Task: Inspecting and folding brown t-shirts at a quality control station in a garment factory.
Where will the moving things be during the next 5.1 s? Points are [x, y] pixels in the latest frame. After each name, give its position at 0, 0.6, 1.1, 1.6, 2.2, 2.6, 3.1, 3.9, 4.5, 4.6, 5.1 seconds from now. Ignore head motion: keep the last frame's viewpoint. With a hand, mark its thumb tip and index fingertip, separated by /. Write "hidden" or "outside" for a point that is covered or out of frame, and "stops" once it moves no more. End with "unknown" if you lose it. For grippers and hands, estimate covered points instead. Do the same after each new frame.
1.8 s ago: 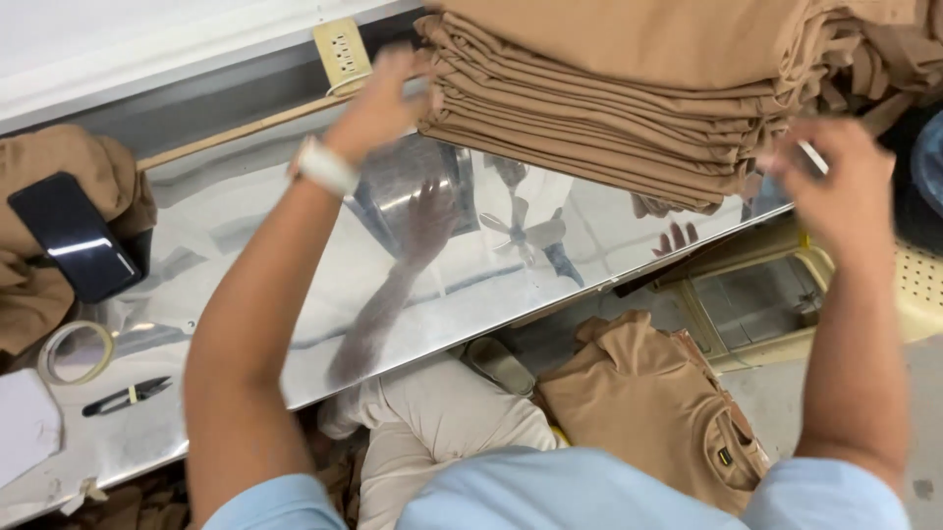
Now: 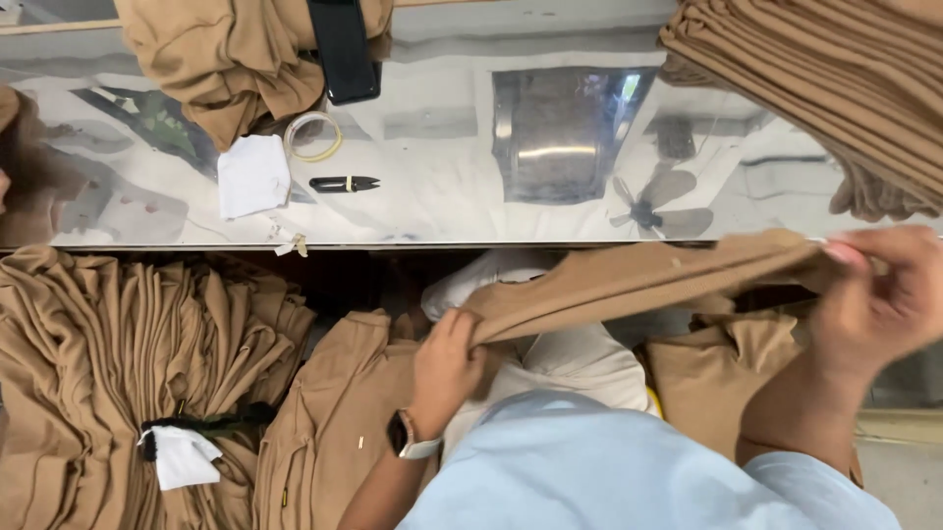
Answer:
brown t-shirt: [641, 283] [612, 70] [594, 109] [592, 140] [592, 140] [592, 140] [592, 140] [582, 139] [574, 111] [571, 109] [569, 100]
left hand: [475, 352]/[478, 327] [343, 26]/[352, 8] [397, 113]/[412, 96] [443, 225]/[450, 207] [461, 199]/[460, 173] [464, 202]/[462, 179] [464, 204]/[462, 180] [490, 87]/[500, 89] [474, 68]/[470, 85] [476, 67]/[475, 77] [509, 78]/[508, 86]

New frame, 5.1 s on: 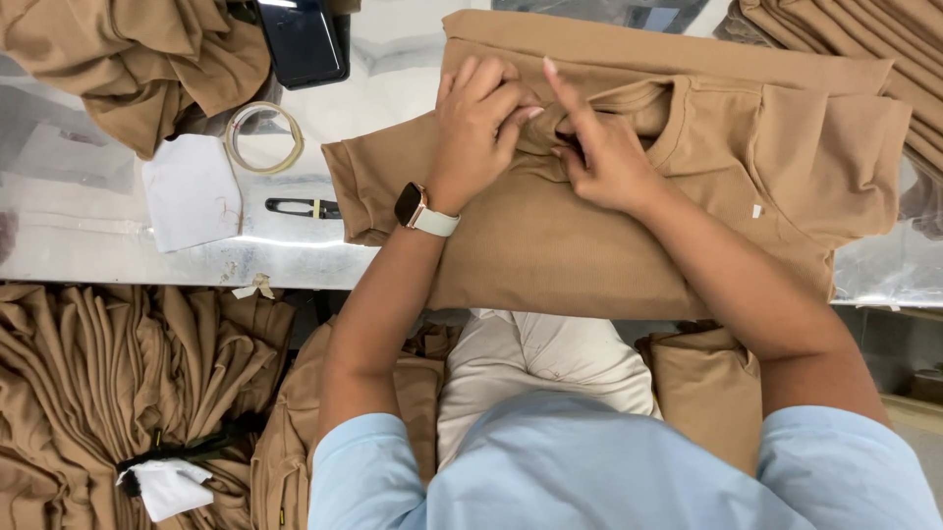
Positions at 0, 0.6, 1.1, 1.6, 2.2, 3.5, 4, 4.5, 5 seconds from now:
brown t-shirt: [626, 180] [623, 186] [616, 185] [628, 179] [633, 180] [663, 182] [668, 171] [660, 177] [647, 177]
black thread snips: [306, 208] [306, 208] [306, 208] [306, 208] [306, 208] [513, 103] [510, 83] [507, 68] [513, 92]
left hand: [532, 101]/[531, 109] [525, 113]/[524, 119] [532, 115]/[522, 114] [536, 114]/[534, 111] [530, 99]/[523, 99] [521, 116]/[520, 94] [525, 89]/[530, 69] [525, 73]/[515, 75] [525, 96]/[510, 79]
right hand: [562, 150]/[555, 62] [567, 151]/[537, 88] [560, 150]/[546, 71] [548, 129]/[560, 74] [540, 138]/[561, 59] [553, 135]/[569, 56] [556, 127]/[570, 52] [579, 87]/[600, 73] [558, 123]/[580, 43]

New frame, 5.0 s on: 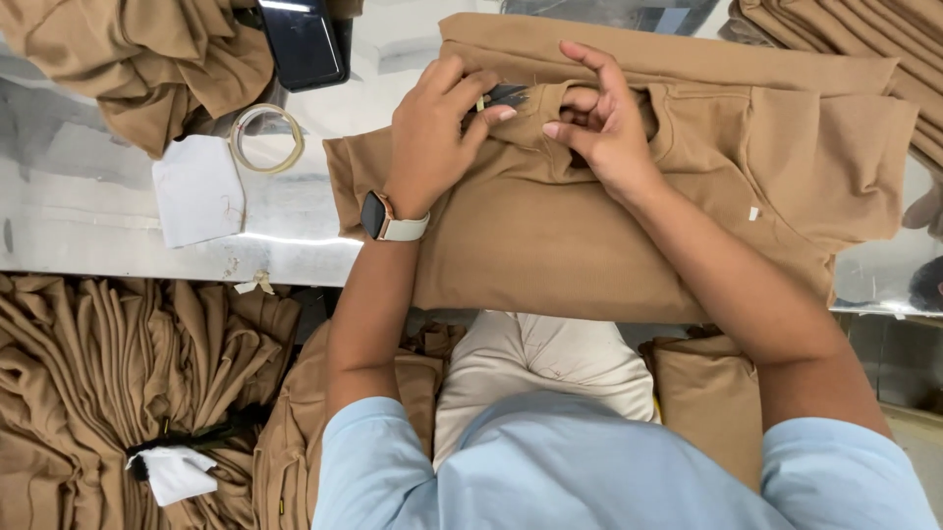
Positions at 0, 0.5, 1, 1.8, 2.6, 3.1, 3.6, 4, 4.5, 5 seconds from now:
black thread snips: [498, 97] [506, 103] [522, 88] [574, 50] [570, 48] [577, 92] [589, 83] [580, 48] [591, 79] [573, 56]
left hand: [507, 102]/[493, 85] [507, 106]/[496, 95] [522, 97]/[519, 88] [590, 69]/[579, 57] [587, 67]/[576, 55] [591, 109]/[579, 90] [593, 86]/[590, 79] [588, 60]/[585, 38] [573, 98]/[579, 76] [554, 79]/[557, 58]
right hand: [544, 127]/[565, 49] [541, 138]/[554, 54] [623, 133]/[604, 114] [616, 87]/[615, 86] [619, 92]/[618, 90] [629, 87]/[629, 83] [628, 82]/[632, 79] [667, 55]/[687, 50] [696, 95]/[682, 68] [643, 127]/[674, 74]

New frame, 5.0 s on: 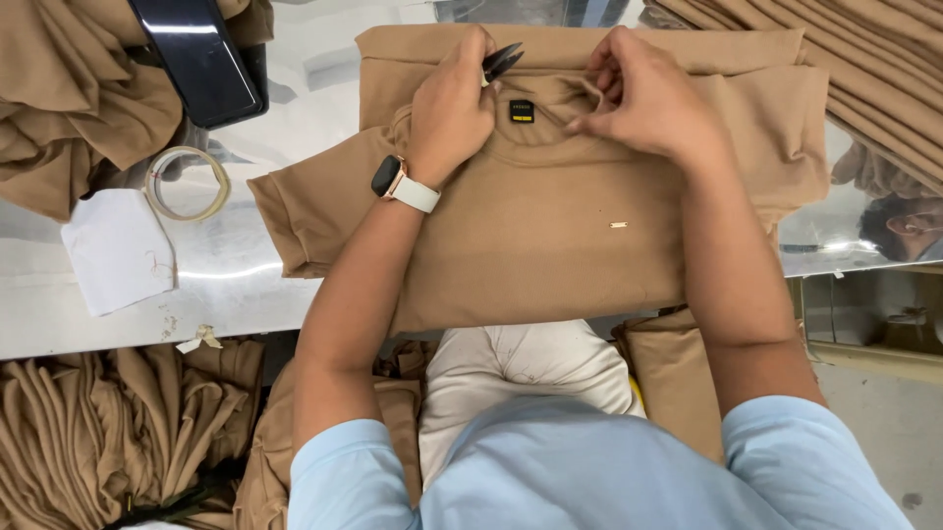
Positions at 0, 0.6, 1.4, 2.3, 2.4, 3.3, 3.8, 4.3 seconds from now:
black thread snips: [500, 62] [494, 60] [526, 88] [532, 90] [524, 90] [552, 121] [533, 104] [526, 94]
left hand: [485, 86]/[484, 64] [476, 80]/[480, 63] [540, 77]/[542, 69] [550, 102]/[544, 90] [546, 96]/[538, 91] [533, 98]/[557, 86] [532, 93]/[547, 78] [512, 96]/[535, 80]
right hand: [580, 124]/[603, 68] [641, 79]/[636, 26] [622, 83]/[619, 31] [588, 103]/[593, 55] [580, 115]/[586, 62] [566, 101]/[572, 103] [562, 105]/[567, 111] [560, 108]/[565, 114]

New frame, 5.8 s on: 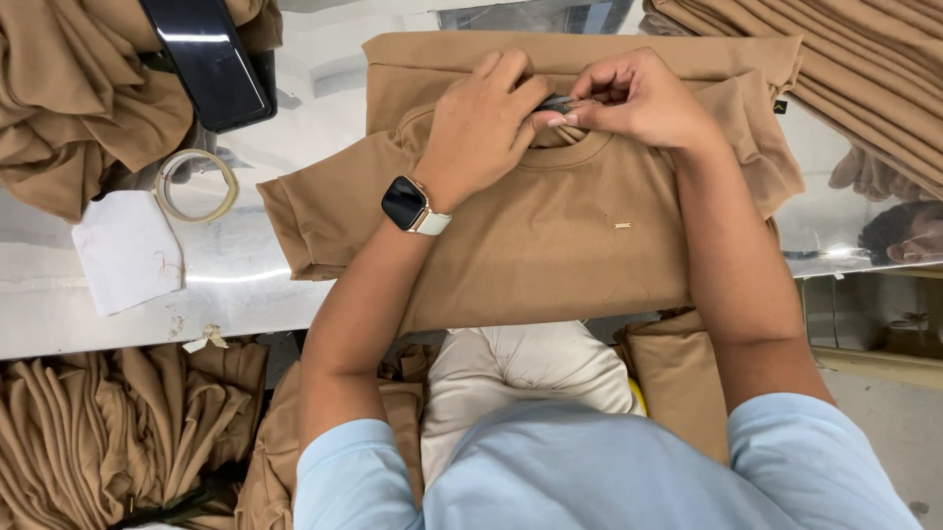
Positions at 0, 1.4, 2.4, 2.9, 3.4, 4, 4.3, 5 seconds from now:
black thread snips: [556, 105] [536, 118] [559, 152] [542, 110] [548, 122] [552, 127] [553, 129] [532, 97]
left hand: [562, 110]/[530, 107] [547, 102]/[527, 101] [541, 106]/[536, 125] [556, 121]/[523, 105] [556, 127]/[532, 119] [559, 134]/[529, 122] [563, 140]/[530, 120] [562, 126]/[549, 94]
right hand: [564, 119]/[564, 117] [563, 131]/[570, 131] [562, 130]/[570, 134] [566, 141]/[564, 133] [563, 142]/[562, 135] [563, 142]/[564, 134] [564, 144]/[565, 132] [565, 135]/[583, 104]

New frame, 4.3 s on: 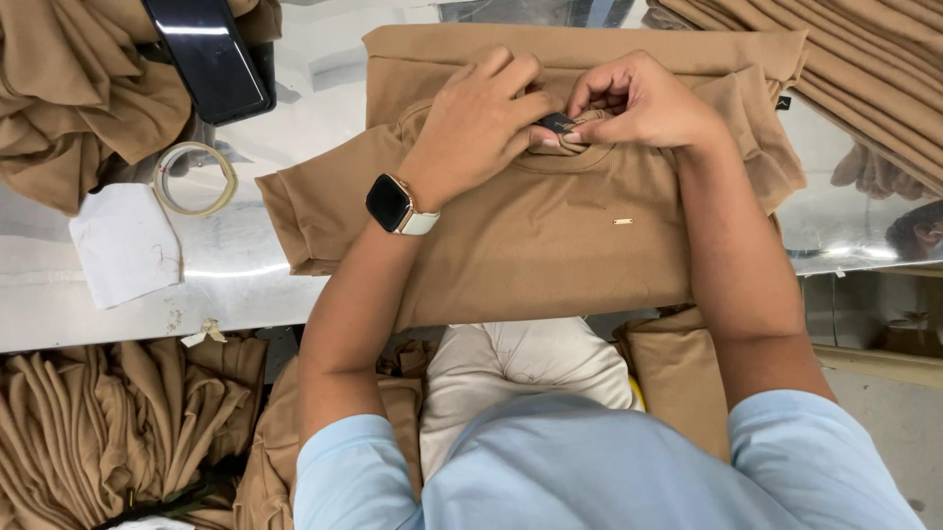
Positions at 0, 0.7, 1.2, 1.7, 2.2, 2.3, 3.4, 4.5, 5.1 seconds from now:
black thread snips: [556, 124] [535, 90] [516, 78] [520, 105] [520, 99] [520, 100] [522, 114] [479, 83] [224, 274]
left hand: [566, 134]/[533, 114] [565, 120]/[552, 87] [556, 95]/[547, 73] [562, 109]/[579, 82] [559, 115]/[567, 75] [560, 115]/[566, 75] [568, 119]/[580, 75] [511, 105]/[477, 85] [243, 274]/[222, 258]
right hand: [567, 139]/[568, 126] [568, 130]/[586, 98] [632, 79]/[620, 68] [615, 120]/[624, 127] [629, 65]/[635, 78] [667, 48]/[654, 84] [678, 48]/[664, 40] [874, 144]/[873, 127] [932, 134]/[930, 150]

